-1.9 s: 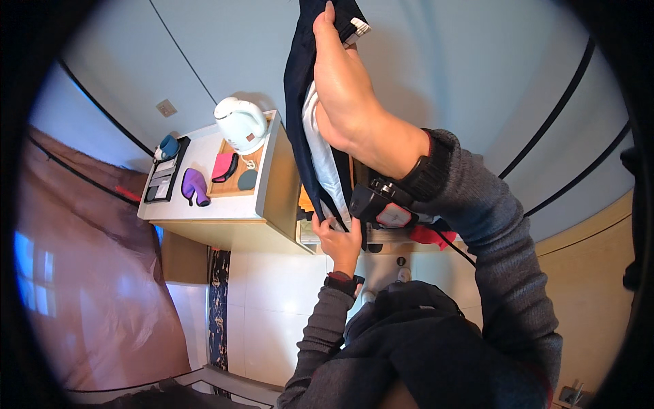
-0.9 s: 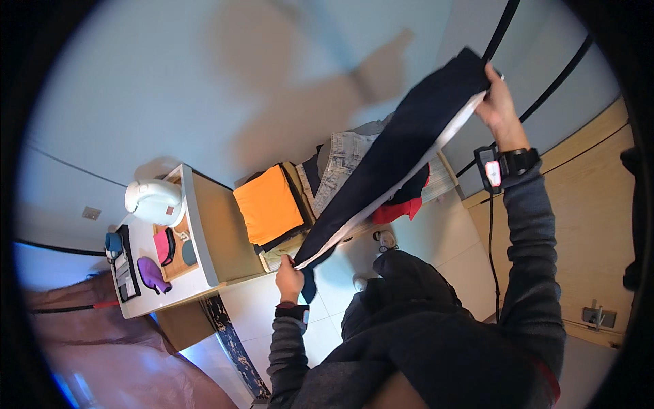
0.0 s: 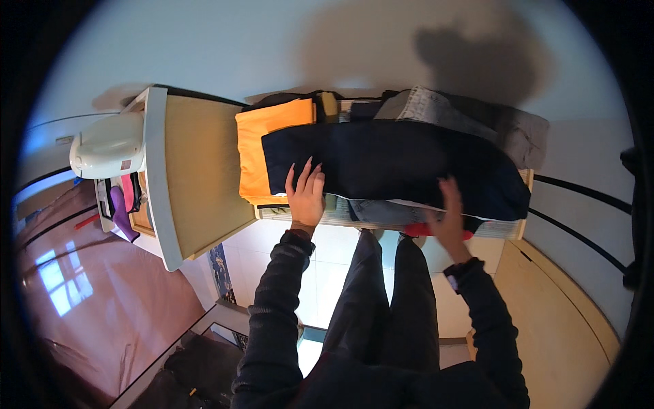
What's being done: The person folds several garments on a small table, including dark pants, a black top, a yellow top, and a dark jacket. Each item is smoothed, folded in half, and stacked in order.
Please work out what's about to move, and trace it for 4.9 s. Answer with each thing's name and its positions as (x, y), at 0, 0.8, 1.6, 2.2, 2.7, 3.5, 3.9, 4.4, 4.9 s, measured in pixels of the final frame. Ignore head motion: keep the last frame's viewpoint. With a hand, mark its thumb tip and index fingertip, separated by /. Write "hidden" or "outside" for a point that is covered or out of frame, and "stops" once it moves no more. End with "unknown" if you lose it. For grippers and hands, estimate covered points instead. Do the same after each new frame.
dark navy pants with white stripe: (393, 164) (372, 162) (381, 155) (395, 161) (403, 167) (446, 175) (436, 170) (462, 176) (472, 180)
left hand: (317, 184)/(321, 175) (266, 200)/(275, 173) (313, 179)/(306, 152) (276, 170)/(274, 171) (288, 175)/(289, 161) (343, 153)/(337, 155) (347, 154)/(342, 157) (431, 187)/(418, 171) (450, 151)/(445, 150)
right hand: (426, 210)/(441, 182) (340, 204)/(332, 173) (326, 128)/(331, 121) (341, 167)/(344, 140) (337, 196)/(343, 154) (407, 182)/(423, 171) (365, 215)/(385, 179) (430, 199)/(422, 189) (441, 199)/(428, 188)

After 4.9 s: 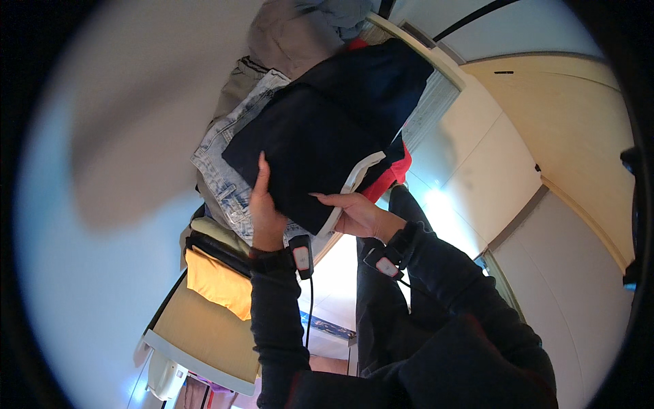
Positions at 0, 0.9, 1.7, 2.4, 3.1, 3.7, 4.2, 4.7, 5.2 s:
dark navy pants with white stripe: (327, 128) (314, 138) (299, 140) (283, 143) (294, 155) (296, 155) (272, 150) (280, 159) (270, 162)
left hand: (261, 163)/(272, 150) (282, 204)/(274, 197) (354, 183)/(334, 152) (274, 161)/(250, 158) (277, 120)/(267, 120) (274, 125)/(268, 118) (314, 191)/(307, 164) (282, 180)/(240, 199) (293, 179)/(263, 190)
right hand: (319, 194)/(304, 196) (348, 142)/(364, 118) (360, 140)/(384, 113) (308, 226)/(291, 198) (332, 162)/(343, 149) (328, 168)/(346, 153) (316, 148)/(328, 124) (279, 101)/(306, 96) (294, 142)/(291, 112)

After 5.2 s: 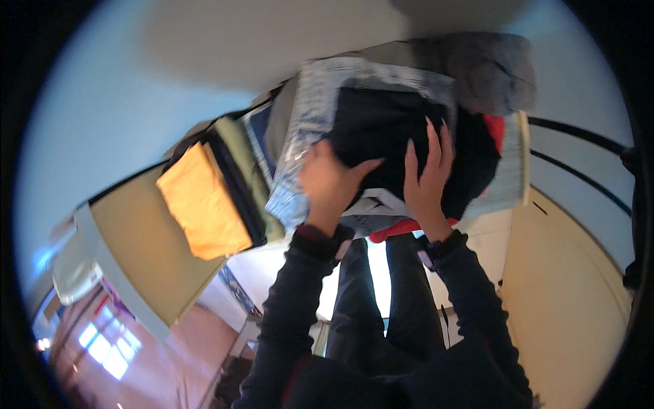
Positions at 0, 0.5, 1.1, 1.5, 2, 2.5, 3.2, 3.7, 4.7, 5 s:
dark navy pants with white stripe: (383, 138) (417, 152) (188, 215) (197, 202) (197, 199) (197, 188) stops
light blue denim shorts: (317, 123) (317, 123) (317, 123) (317, 123) (317, 123) (317, 123) (317, 123) (360, 148) outside outside
left hand: (376, 166)/(334, 149) (401, 202)/(389, 176) (183, 233)/(173, 218) (195, 212)/(180, 207) (218, 211)/(200, 194) (226, 208)/(201, 192) (241, 208)/(216, 194) (316, 178)/(284, 173) outside outside
right hand: (411, 141)/(433, 119) (437, 175)/(458, 146) (226, 224)/(231, 189) (229, 221)/(226, 195) (208, 199)/(192, 185) (208, 202)/(198, 181) (315, 186)/(311, 163) (360, 191)/(364, 157) outside unknown

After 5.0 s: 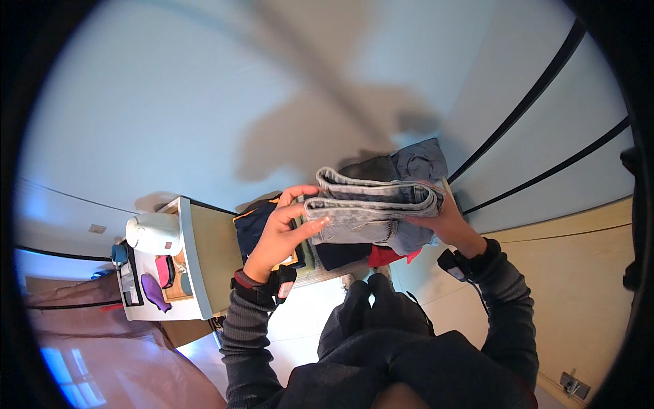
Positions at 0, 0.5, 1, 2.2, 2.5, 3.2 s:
light blue denim shorts: (373, 210) (359, 224) (338, 227) (349, 245) (349, 243) (344, 232)
left hand: (323, 226)/(325, 211) (314, 217)/(321, 208) (293, 192)/(288, 190) (339, 298)/(341, 274) (331, 279)/(340, 260) (326, 246)/(319, 251)
right hand: (403, 220)/(399, 187) (395, 234)/(385, 191) (364, 201)/(356, 186) (384, 279)/(370, 268) (377, 271)/(369, 256) (363, 227)/(369, 224)

